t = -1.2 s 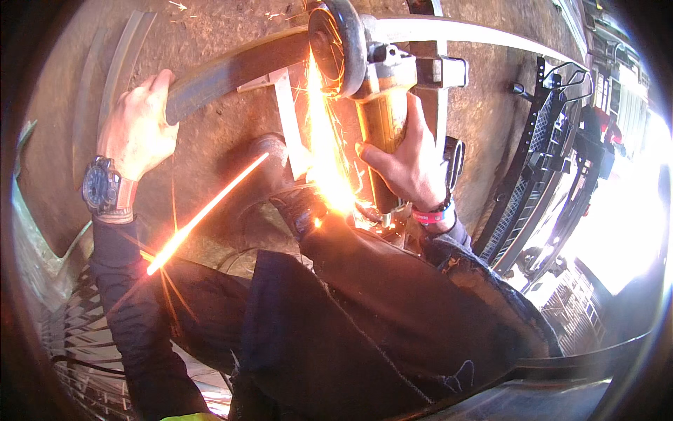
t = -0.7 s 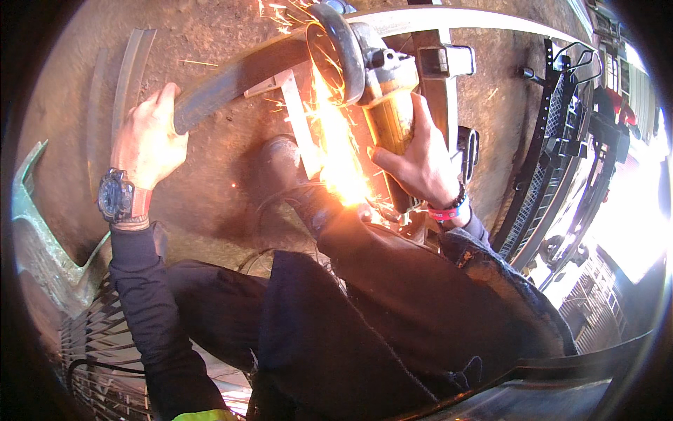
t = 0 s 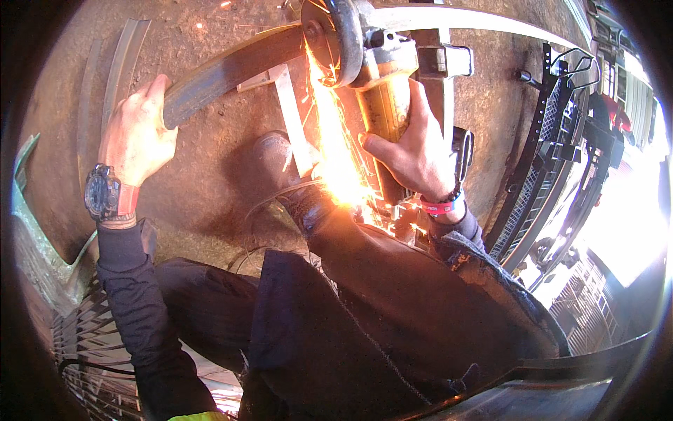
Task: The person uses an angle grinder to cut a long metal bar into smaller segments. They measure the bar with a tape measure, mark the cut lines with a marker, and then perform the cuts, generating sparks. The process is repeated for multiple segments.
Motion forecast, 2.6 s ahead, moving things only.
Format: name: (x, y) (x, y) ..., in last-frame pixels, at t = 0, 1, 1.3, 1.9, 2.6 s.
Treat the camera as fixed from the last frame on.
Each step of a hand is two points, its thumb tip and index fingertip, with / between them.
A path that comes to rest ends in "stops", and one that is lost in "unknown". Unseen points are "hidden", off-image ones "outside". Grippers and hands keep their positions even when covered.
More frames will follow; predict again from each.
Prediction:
yellow angle grinder: (379, 80) (384, 86) (383, 97) (379, 80) (380, 86)
right hand: (368, 134)/(397, 79) (371, 141)/(400, 88) (371, 151)/(398, 99) (366, 135)/(398, 82) (366, 139)/(398, 87)

